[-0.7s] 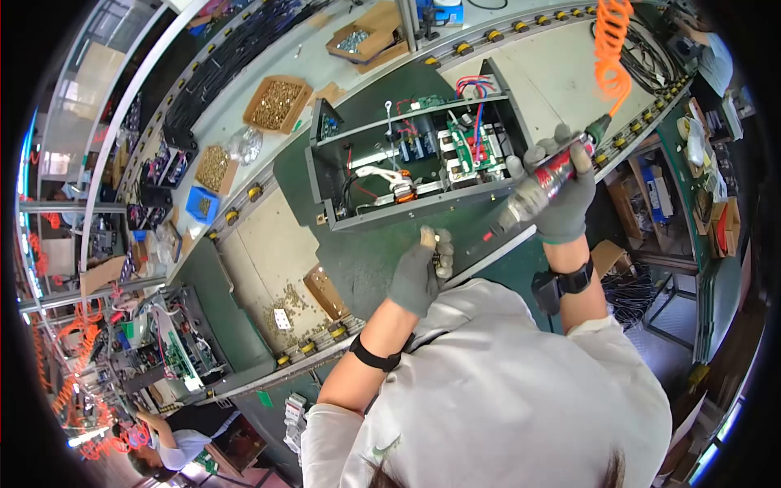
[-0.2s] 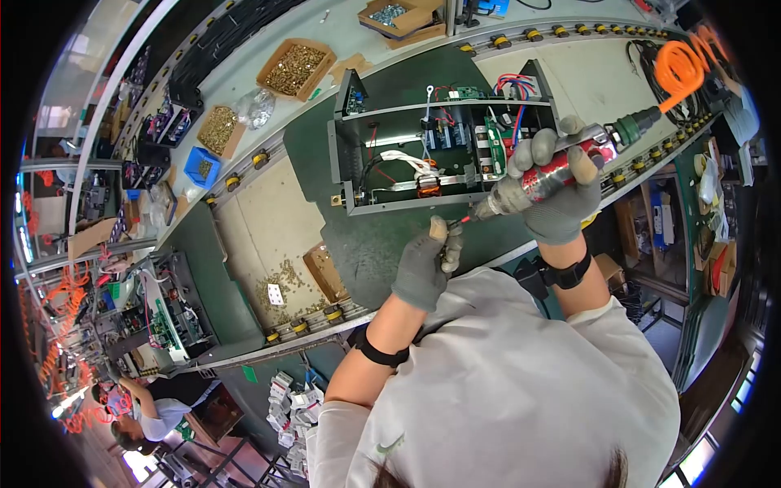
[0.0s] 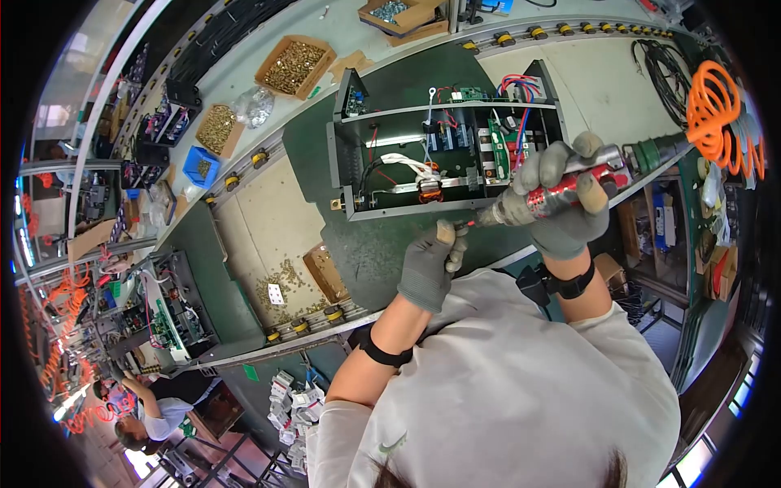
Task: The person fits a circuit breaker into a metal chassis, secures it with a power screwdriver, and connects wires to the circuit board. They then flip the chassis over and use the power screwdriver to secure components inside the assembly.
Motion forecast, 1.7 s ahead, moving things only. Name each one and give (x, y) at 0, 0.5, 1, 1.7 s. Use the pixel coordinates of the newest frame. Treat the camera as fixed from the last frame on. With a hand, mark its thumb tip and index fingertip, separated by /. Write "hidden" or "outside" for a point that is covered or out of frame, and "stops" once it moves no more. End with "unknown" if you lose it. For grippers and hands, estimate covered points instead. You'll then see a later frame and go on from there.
red and silver power screwdriver: (561, 193) (583, 169) (588, 152) (556, 161)
left hand: (443, 221)/(464, 228) (423, 162)/(422, 155) (466, 200)/(468, 199) (458, 187)/(442, 190)
right hand: (588, 184)/(577, 141) (614, 161)/(602, 127) (605, 139)/(586, 118) (558, 147)/(539, 136)

